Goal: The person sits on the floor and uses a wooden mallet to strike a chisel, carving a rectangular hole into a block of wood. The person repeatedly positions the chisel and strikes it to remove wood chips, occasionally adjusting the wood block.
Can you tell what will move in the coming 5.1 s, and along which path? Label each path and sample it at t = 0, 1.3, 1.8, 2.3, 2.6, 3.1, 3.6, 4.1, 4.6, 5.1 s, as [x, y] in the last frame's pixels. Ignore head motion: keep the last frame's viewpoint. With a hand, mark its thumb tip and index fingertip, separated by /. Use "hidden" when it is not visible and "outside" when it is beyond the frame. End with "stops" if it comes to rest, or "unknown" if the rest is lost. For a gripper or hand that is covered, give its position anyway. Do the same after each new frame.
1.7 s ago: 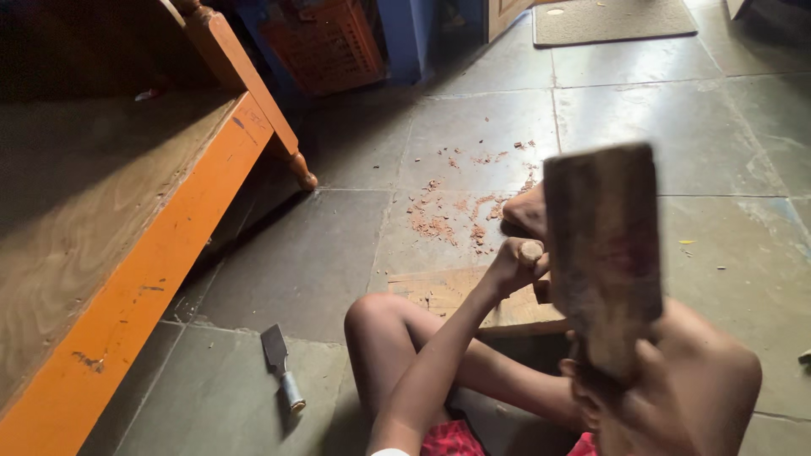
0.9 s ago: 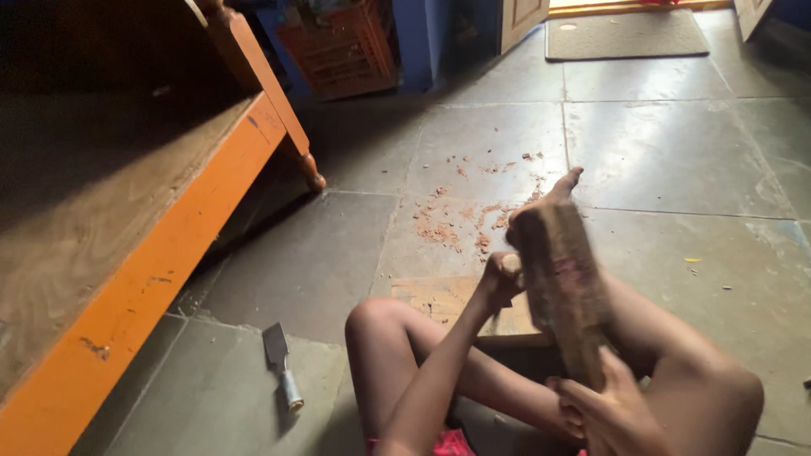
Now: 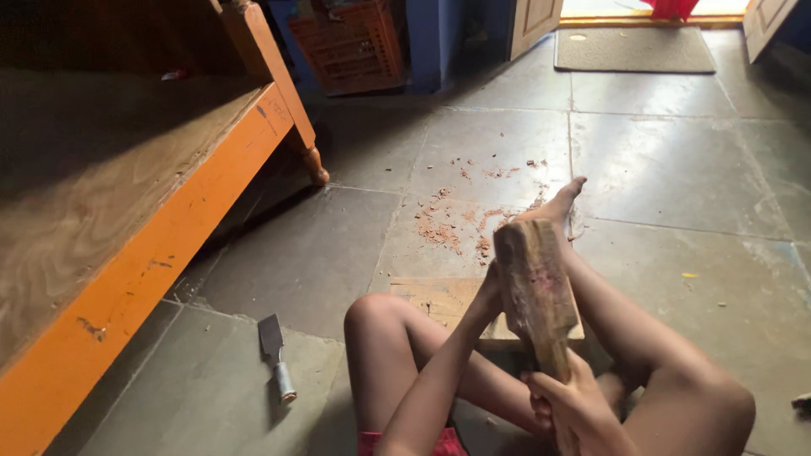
wooden mallet: [537, 291] [633, 264] [541, 295] [544, 263] [540, 272] [579, 259] [552, 339] [550, 348] [618, 384] [574, 359]
wooden-handled chisel: hidden [522, 266] hidden hidden hidden [504, 249] [541, 253] [534, 254] [529, 256] [517, 253]
left hand: [526, 263]/[530, 265] [545, 257]/[542, 265] [510, 258]/[526, 269] [533, 254]/[523, 259] [531, 259]/[521, 265] [526, 245]/[512, 250] [585, 232]/[576, 238] [562, 217]/[554, 228] [556, 214]/[551, 207] [544, 230]/[541, 216]
right hand: [522, 368]/[526, 358] [550, 334]/[560, 315] [559, 346]/[534, 353] [525, 345]/[534, 323] [513, 357]/[535, 338] [511, 334]/[525, 325] [476, 211]/[483, 212] [483, 216]/[490, 221] [485, 209]/[492, 212] [479, 185]/[488, 183]

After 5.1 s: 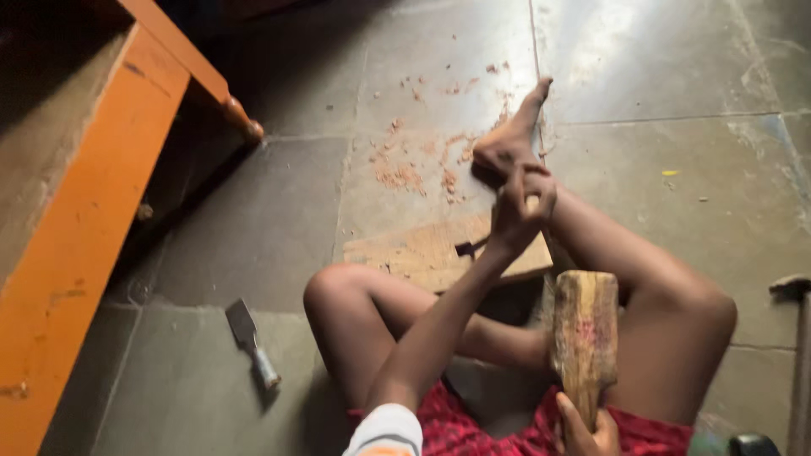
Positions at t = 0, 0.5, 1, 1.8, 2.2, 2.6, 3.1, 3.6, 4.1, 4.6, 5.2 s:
wooden mallet: [584, 337] [560, 324] [567, 327] [584, 321] [542, 310] [545, 303] [550, 298] [549, 294] [546, 293] [549, 290] [551, 288]
wooden-handled chisel: [509, 224] [499, 221] [487, 207] [418, 204] [468, 201] [423, 185] [407, 197] [425, 182] [399, 179] [393, 182] [401, 153]
left hand: [537, 194]/[531, 177] [529, 186]/[522, 175] [505, 181]/[501, 176] [377, 168]/[401, 168] [462, 166]/[479, 184] [414, 148]/[436, 166] [392, 165]/[403, 181] [415, 147]/[431, 171] [367, 140]/[390, 161] [357, 150]/[373, 161] [406, 151]/[370, 111]
right hand: [457, 153]/[466, 146] [541, 386]/[545, 390] [548, 384]/[549, 392] [567, 381]/[562, 391] [532, 366]/[534, 367] [533, 360]/[538, 365] [537, 356]/[542, 364] [531, 348]/[537, 356] [528, 346]/[534, 357] [533, 343]/[537, 353] [535, 343]/[539, 354]

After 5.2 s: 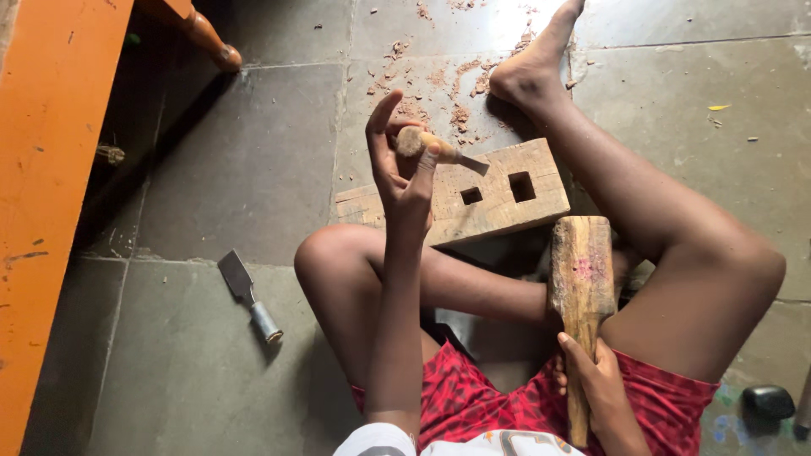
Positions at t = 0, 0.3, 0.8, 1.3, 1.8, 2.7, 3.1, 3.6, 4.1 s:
wooden mallet: [583, 279] [584, 280] [587, 281] [589, 283] [588, 284] [535, 136] [725, 103] [639, 149] [579, 211]
wooden-handled chisel: [433, 148] [431, 164] [435, 169] [442, 169] [452, 157] [473, 149] [462, 145] [468, 164] [480, 161]
left hand: [439, 145]/[397, 96] [450, 152]/[415, 114] [449, 157]/[383, 103] [457, 158]/[373, 101] [484, 130]/[471, 147] [497, 151]/[495, 137] [498, 138]/[486, 143] [501, 159]/[489, 159] [507, 160]/[496, 153]
right hand: [563, 337]/[566, 346] [565, 338]/[567, 347] [567, 340]/[570, 347] [569, 343]/[570, 350] [561, 358]/[571, 360] [504, 320]/[514, 301] [611, 302]/[629, 269] [602, 330]/[607, 331] [577, 330]/[582, 318]

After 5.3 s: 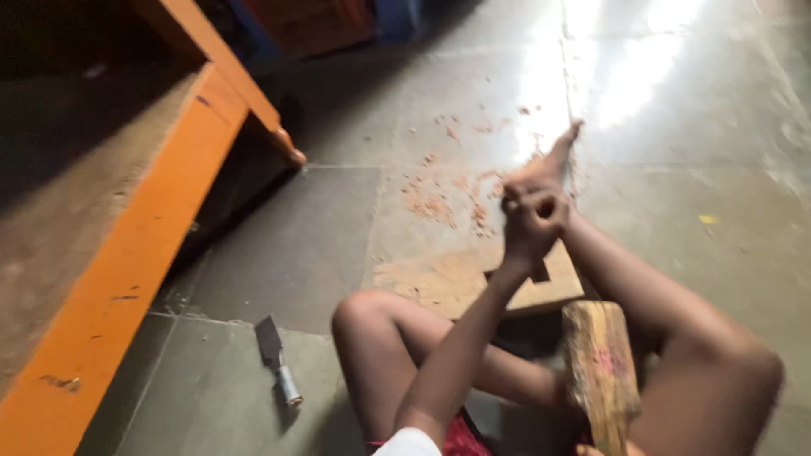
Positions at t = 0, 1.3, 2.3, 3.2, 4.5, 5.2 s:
wooden mallet: [601, 365] [565, 362] [565, 359] [559, 347] [556, 362] [572, 362]
wooden-handled chisel: [526, 234] [548, 236] [550, 244] [475, 208] [483, 233] [530, 250]
left hand: [562, 204]/[554, 211] [609, 198]/[598, 212] [598, 205]/[592, 215] [475, 164]/[484, 176] [500, 222]/[503, 198] [555, 245]/[552, 236]
right hand: [509, 225]/[512, 211] [541, 186]/[543, 194] [491, 189]/[518, 201] [557, 105]/[523, 130] [552, 448]/[557, 437] outside/[573, 443]

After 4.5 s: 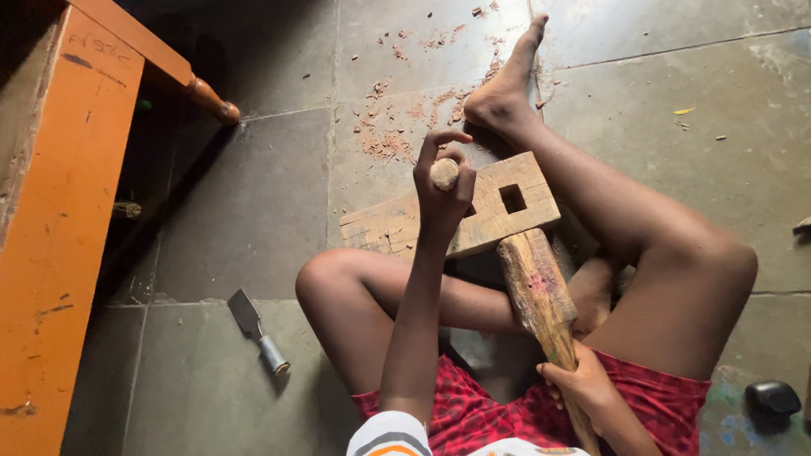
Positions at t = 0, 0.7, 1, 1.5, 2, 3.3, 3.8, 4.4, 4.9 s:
wooden mallet: [537, 289] [552, 288] [709, 217] [561, 193] [539, 234] [564, 262] [566, 305] [573, 303] [555, 299]
wooden-handled chisel: [447, 181] [500, 188] [485, 192] [465, 189] [474, 198] [446, 220] [441, 221] [422, 208] [422, 210]
left hand: [464, 167]/[463, 140] [524, 181]/[521, 171] [527, 179]/[501, 194] [496, 179]/[479, 191] [500, 185]/[485, 193] [476, 205]/[465, 209] [475, 202]/[467, 211] [446, 196]/[442, 203] [452, 191]/[449, 199]
right hand: [540, 367]/[544, 356] [552, 374]/[558, 360] [630, 367]/[638, 352] [553, 315]/[563, 310] [539, 343]/[553, 343] [555, 369]/[559, 361] [562, 396]/[569, 378] [559, 381]/[566, 352] [551, 379]/[559, 354]

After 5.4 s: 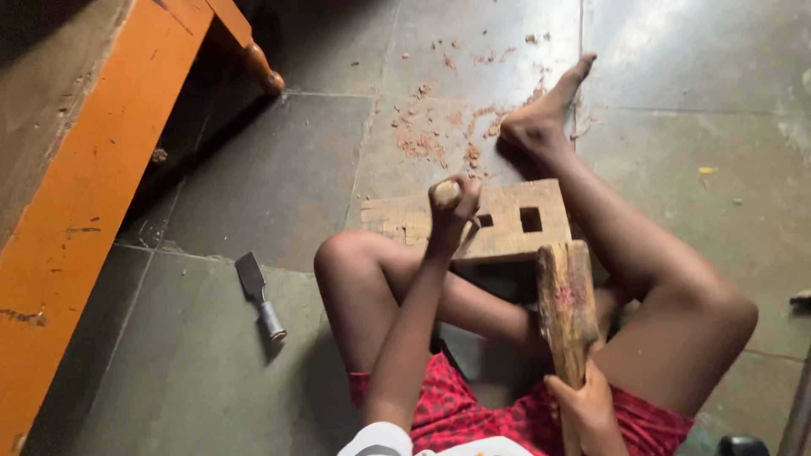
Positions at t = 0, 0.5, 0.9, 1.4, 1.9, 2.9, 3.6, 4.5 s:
wooden mallet: [566, 301] [557, 283] [528, 283] [530, 291] [536, 290] [538, 277] [539, 290] [541, 286]
wooden-handled chisel: [455, 203] [454, 200] [537, 195] [534, 198] [466, 210] [549, 198] stops
left hand: [483, 193]/[474, 203] [475, 185]/[460, 199] [551, 193]/[549, 190] [550, 194]/[537, 195] [489, 215]/[493, 196] [583, 190]/[574, 187] [573, 208]/[560, 191] outside
right hand: [546, 380]/[557, 363] [533, 360]/[542, 348] [514, 351]/[526, 335] [517, 357]/[536, 350] [519, 357]/[538, 349] [522, 345]/[539, 326] [521, 283]/[545, 290] [566, 76]/[537, 132]

